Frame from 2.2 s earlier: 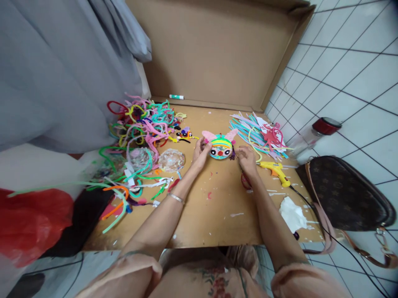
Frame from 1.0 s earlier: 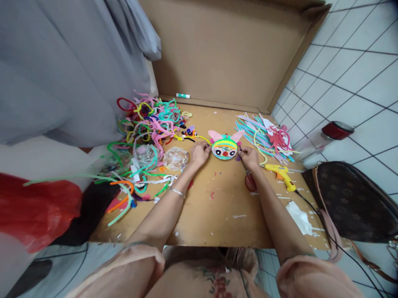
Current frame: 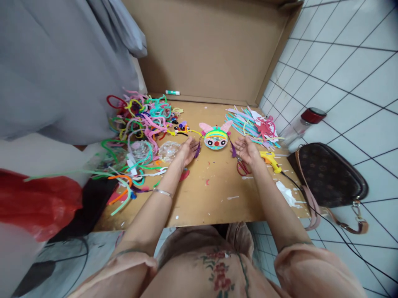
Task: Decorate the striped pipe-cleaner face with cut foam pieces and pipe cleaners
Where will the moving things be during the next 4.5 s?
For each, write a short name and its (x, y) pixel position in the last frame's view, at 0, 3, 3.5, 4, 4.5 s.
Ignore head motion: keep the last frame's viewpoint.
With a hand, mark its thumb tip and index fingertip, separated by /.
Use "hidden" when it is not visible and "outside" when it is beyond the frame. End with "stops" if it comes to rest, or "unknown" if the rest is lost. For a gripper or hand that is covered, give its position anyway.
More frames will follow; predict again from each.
right hand: (245, 133)/(239, 140) (220, 167)/(223, 162) (240, 166)/(244, 162) (241, 167)/(243, 163) (241, 168)/(240, 166)

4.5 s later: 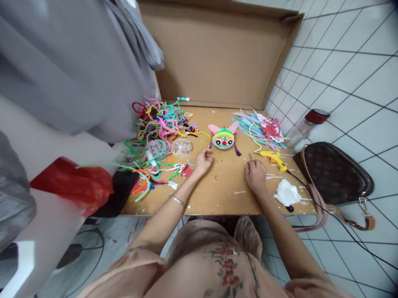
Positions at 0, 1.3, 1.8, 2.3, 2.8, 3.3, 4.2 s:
left hand: (212, 159)/(211, 152) (220, 155)/(214, 138) (220, 154)/(214, 140) (219, 154)/(214, 141) (221, 155)/(215, 139) (222, 158)/(213, 143) (222, 159)/(223, 159)
right hand: (247, 167)/(246, 165) (231, 152)/(238, 141) (229, 152)/(233, 141) (230, 152)/(231, 141) (229, 151)/(232, 141) (233, 148)/(235, 155) (220, 154)/(224, 162)

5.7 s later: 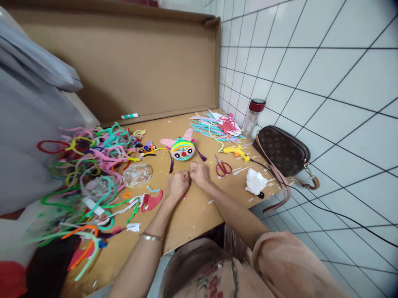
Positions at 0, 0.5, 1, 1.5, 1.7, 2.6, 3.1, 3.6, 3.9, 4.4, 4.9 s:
pale yellow pipe cleaner: (211, 134) (211, 134) (211, 134) (211, 132) (210, 129) (209, 123) stops
left hand: (185, 178)/(187, 183) (188, 177)/(187, 182) (189, 177)/(189, 178) (191, 176)/(192, 177) stops
right hand: (191, 168)/(190, 173) (184, 165)/(188, 174) (185, 169)/(188, 175) (225, 139)/(225, 142) (222, 142)/(223, 140) (202, 148)/(206, 151) (195, 174)/(201, 181) (198, 173)/(199, 179) (199, 174)/(197, 178) (197, 175)/(198, 180) (200, 176)/(203, 183)

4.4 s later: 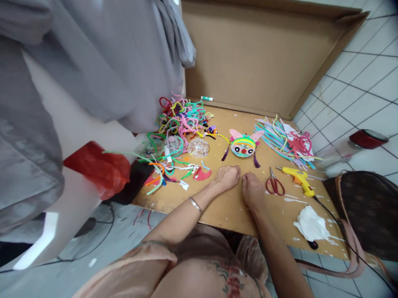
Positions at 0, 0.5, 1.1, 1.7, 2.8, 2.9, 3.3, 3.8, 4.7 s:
green pipe cleaner: (187, 175) (187, 175) (187, 175) (187, 175) (223, 169) (222, 170) (212, 157) (193, 142) (205, 140)
thin white foam strip: hidden hidden hidden hidden (224, 161) (224, 162) (215, 166) (223, 170) (227, 170)
left hand: (237, 174)/(238, 174) (238, 173)/(238, 173) (238, 174)/(239, 174) (184, 163)/(185, 164) (220, 158)/(223, 157) (221, 160)/(223, 158) (201, 150)/(207, 149) (180, 143)/(185, 137) (223, 170)/(225, 170)
right hand: (244, 177)/(242, 183) (246, 180)/(247, 188) (244, 180)/(247, 188) (242, 181)/(241, 187) (241, 173)/(241, 172) (234, 168)/(235, 162) (214, 162)/(214, 160) (224, 167)/(222, 166) (234, 165)/(230, 162)

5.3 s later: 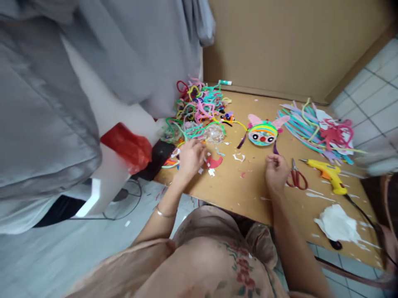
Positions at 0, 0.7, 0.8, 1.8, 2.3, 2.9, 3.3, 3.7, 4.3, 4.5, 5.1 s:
thin white foam strip: (239, 158) (239, 158) (239, 158) (259, 155) (260, 151) (253, 152) (256, 147) (261, 155) (281, 158) (278, 153) (277, 154)
left hand: (204, 149)/(205, 149) (181, 151)/(178, 150) (179, 146)/(178, 146) (265, 150)/(258, 147) (263, 150)/(259, 149) (253, 144)/(254, 146) (252, 145)/(253, 147) (259, 154)/(261, 151) (235, 144)/(240, 140) (248, 158)/(253, 153) (218, 158)/(218, 157)
right hand: (270, 159)/(268, 157) (266, 163)/(262, 159) (266, 163)/(262, 159) (259, 156)/(258, 158) (263, 155)/(262, 153) (264, 155)/(254, 161) (266, 156)/(266, 151) (265, 156)/(262, 156) (286, 155)/(288, 156) (281, 155)/(283, 156) (280, 155)/(282, 156)

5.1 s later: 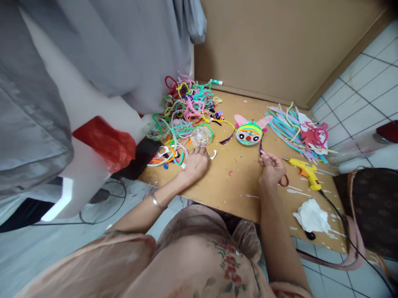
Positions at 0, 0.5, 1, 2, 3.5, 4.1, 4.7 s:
thin white foam strip: (262, 153) (259, 152) (253, 136) (252, 132) hidden hidden hidden
left hand: (207, 156)/(206, 155) (219, 154)/(220, 154) (248, 135)/(249, 135) (248, 132)/(247, 134) (246, 132)/(244, 135) (248, 132)/(246, 136) (239, 141)/(239, 141)
right hand: (264, 154)/(267, 155) (259, 154)/(261, 155) (257, 139)/(254, 140) (257, 132)/(253, 135) (256, 132)/(253, 136) (257, 134)/(255, 137) (248, 142)/(247, 146)

